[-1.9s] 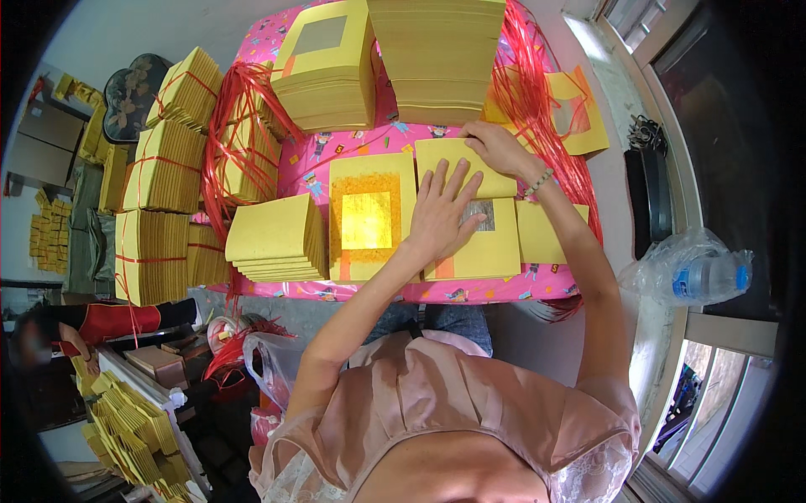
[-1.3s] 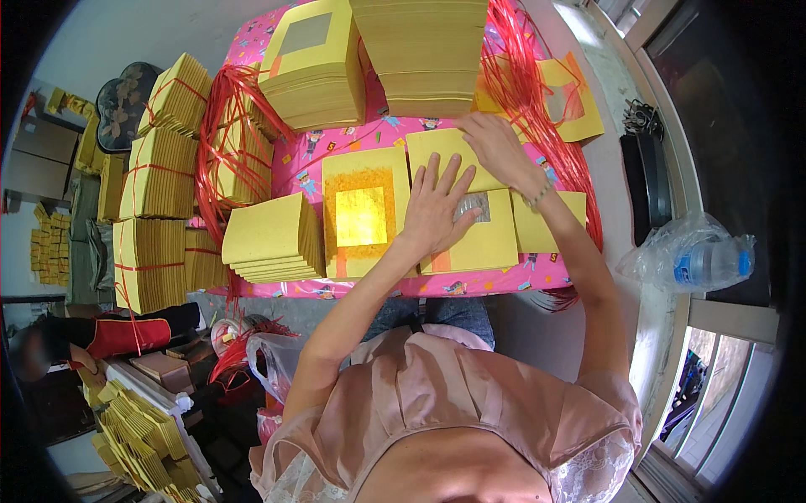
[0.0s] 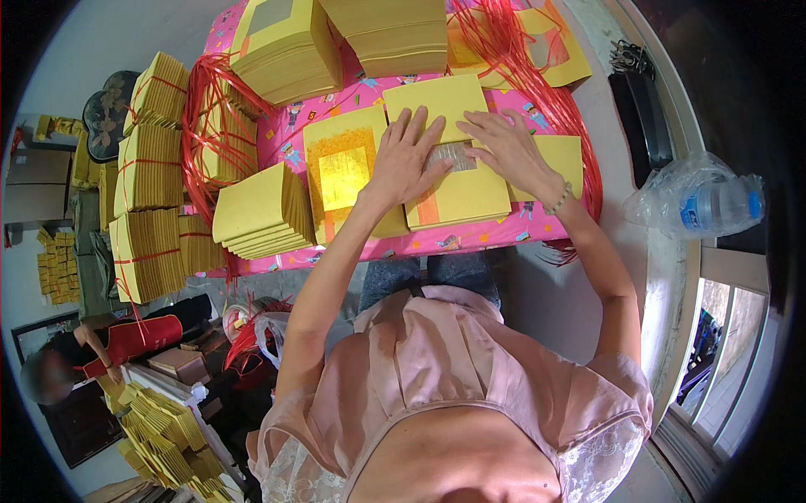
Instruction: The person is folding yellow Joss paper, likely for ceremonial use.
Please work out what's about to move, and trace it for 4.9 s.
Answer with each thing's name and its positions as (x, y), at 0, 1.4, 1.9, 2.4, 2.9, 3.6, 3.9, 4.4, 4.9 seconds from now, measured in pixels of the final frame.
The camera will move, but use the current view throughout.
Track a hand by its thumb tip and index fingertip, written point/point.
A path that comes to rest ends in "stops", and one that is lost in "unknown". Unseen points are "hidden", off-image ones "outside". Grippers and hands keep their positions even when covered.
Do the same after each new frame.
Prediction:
yellow joss paper with silver foil: (437, 107) (554, 162) (539, 167) stops
yellow joss paper with silver foil: (458, 186) (458, 186) (458, 186) (458, 186) (458, 186) (458, 186) (458, 186) (440, 160) (436, 157)
left hand: (449, 163)/(442, 117) (539, 261)/(551, 215) (533, 252)/(540, 206) (536, 247)/(546, 200) (523, 233)/(537, 194) (526, 232)/(540, 197) (531, 255)/(549, 217) (444, 231)/(443, 207) (426, 227)/(423, 207)
right hand: (471, 151)/(462, 125) (587, 171)/(584, 155) (568, 171)/(573, 156) (568, 170)/(575, 156) (568, 170)/(574, 156) (555, 182)/(559, 159) (560, 178)/(562, 155) (495, 217)/(491, 188) (494, 209)/(493, 199)

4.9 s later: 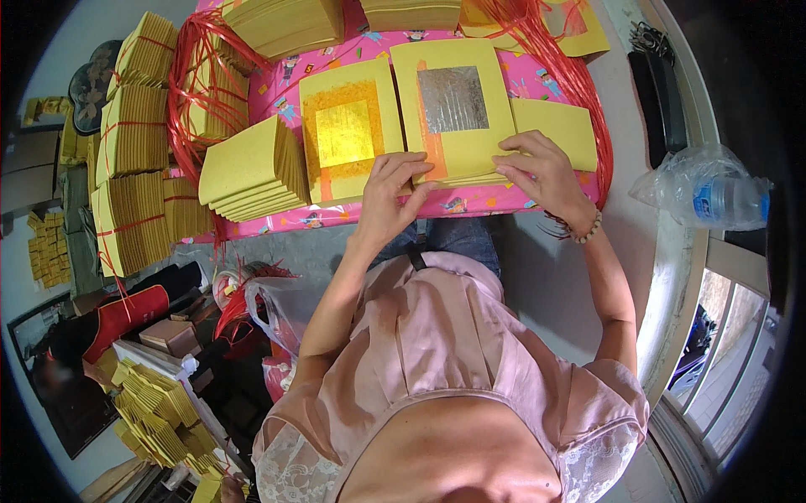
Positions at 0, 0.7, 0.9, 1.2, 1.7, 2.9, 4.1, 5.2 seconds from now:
yellow joss paper with silver foil: (453, 108) (452, 107) (453, 108) (453, 108) (452, 108) (455, 70) (453, 72) (446, 68)
left hand: (430, 188)/(428, 166) (427, 178)/(427, 168) (426, 176)/(426, 168) (426, 174)/(426, 168) (426, 174)/(427, 168) (476, 126)/(469, 73) (476, 119)/(463, 71) (475, 124)/(464, 77)

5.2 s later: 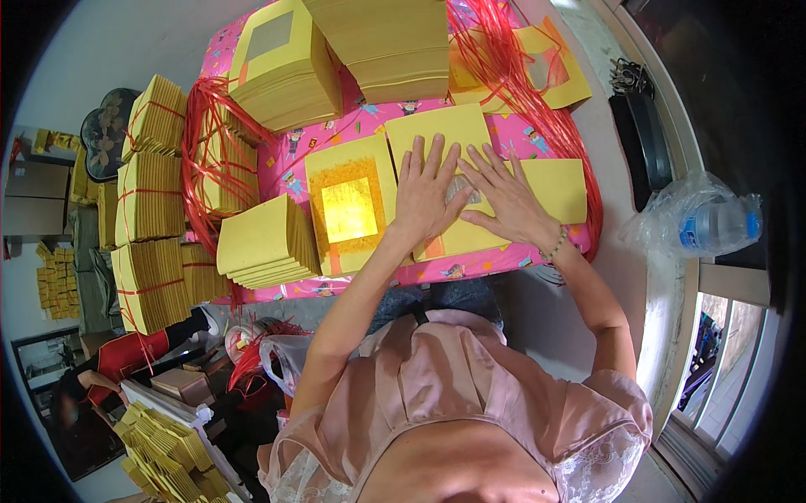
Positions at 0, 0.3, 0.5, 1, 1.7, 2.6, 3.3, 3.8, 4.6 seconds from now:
yellow joss paper with silver foil: (440, 136) (439, 135) (439, 136) (439, 135) (436, 141) (546, 174) (538, 181) (540, 181) (532, 185)
left hand: (468, 191)/(455, 146) (465, 194)/(453, 148) (454, 211)/(446, 161) (448, 201)/(443, 160) (407, 158)/(381, 144) (507, 193)/(488, 156) (523, 235)/(538, 208) (539, 272)/(551, 230) (531, 276)/(546, 238)
right hand: (463, 213)/(463, 160) (462, 214)/(462, 160) (462, 214)/(460, 162) (466, 184)/(461, 152) (464, 177)/(464, 158) (584, 180)/(584, 168) (572, 184)/(577, 175) stops

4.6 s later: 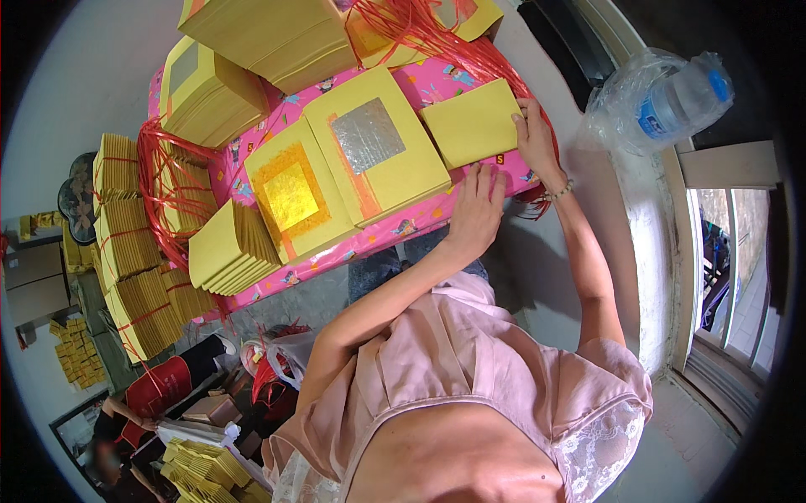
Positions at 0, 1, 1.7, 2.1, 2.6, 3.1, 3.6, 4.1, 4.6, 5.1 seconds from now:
yellow joss paper with silver foil: (472, 123) (467, 124) (459, 128) (424, 127) stops
yellow joss paper with silver foil: (373, 145) (373, 145) (373, 145) (373, 145) (349, 153) (345, 151) (344, 150) (327, 137) (342, 105) (346, 104)
left hand: (497, 216)/(500, 172) (491, 195)/(490, 150) (499, 197)/(494, 149) (417, 214)/(410, 185) (379, 221)/(368, 195) (374, 213)/(367, 196) (369, 204)/(365, 197) (344, 177)/(326, 158) (397, 153)/(371, 109) (396, 150)/(372, 109)
right hand: (515, 115)/(518, 103) (501, 138)/(496, 107) (503, 131)/(497, 102) (448, 182)/(433, 149) (440, 181)/(436, 169) (438, 171)/(435, 164) (438, 172)/(436, 166) (411, 139)/(413, 128) (371, 77)/(373, 66) (353, 86)/(357, 82)

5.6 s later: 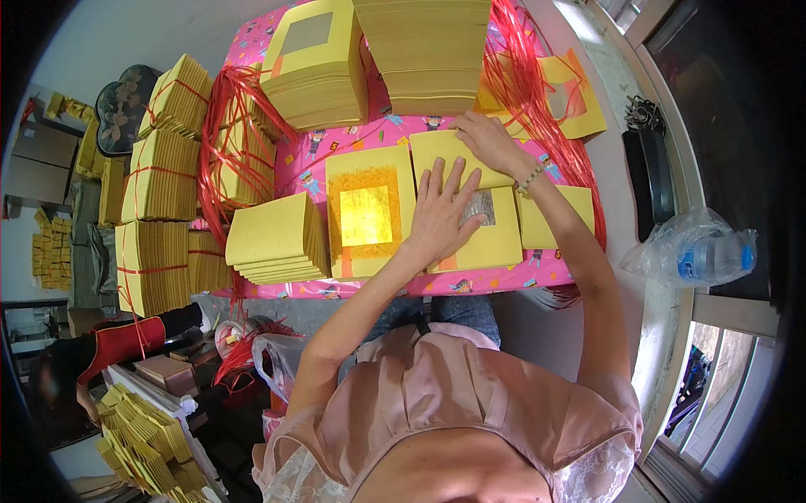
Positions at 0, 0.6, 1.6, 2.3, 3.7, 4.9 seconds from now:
yellow joss paper with silver foil: (465, 157) (458, 156) (460, 154) (499, 154) (556, 204) (554, 221)
left hand: (481, 217)/(476, 171) (480, 216)/(474, 173) (464, 202)/(459, 164) (488, 181)/(509, 152) (535, 292)/(543, 271) (262, 243)/(257, 231)
right hand: (461, 136)/(454, 128) (485, 199)/(482, 168) (484, 194)/(482, 168) (535, 160)/(544, 146) (583, 214)/(578, 195) (334, 271)/(295, 235)

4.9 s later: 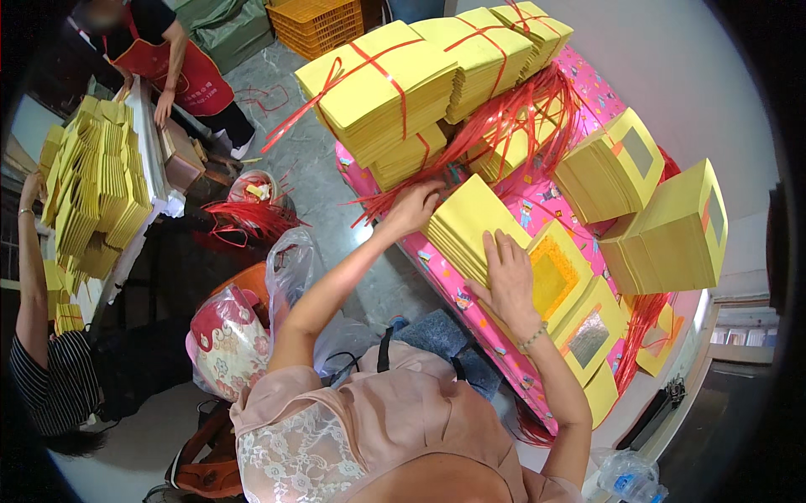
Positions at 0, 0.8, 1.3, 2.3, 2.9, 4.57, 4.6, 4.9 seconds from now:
teal-handled scissors: hidden (447, 170) (436, 197) (356, 235) (209, 259) hidden hidden hidden
left hand: (434, 191)/(437, 177) (438, 202)/(442, 187) (431, 213)/(421, 203) (327, 241)/(333, 246) (190, 299)/(202, 290) (519, 318)/(526, 313) (524, 327)/(533, 323) (544, 368)/(557, 366)
right hand: (472, 283)/(489, 233) (470, 275)/(481, 236) (479, 275)/(485, 243) (477, 272)/(480, 235) (487, 265)/(487, 229) (537, 334)/(553, 314) (549, 346)/(563, 329) (594, 396)/(604, 387)

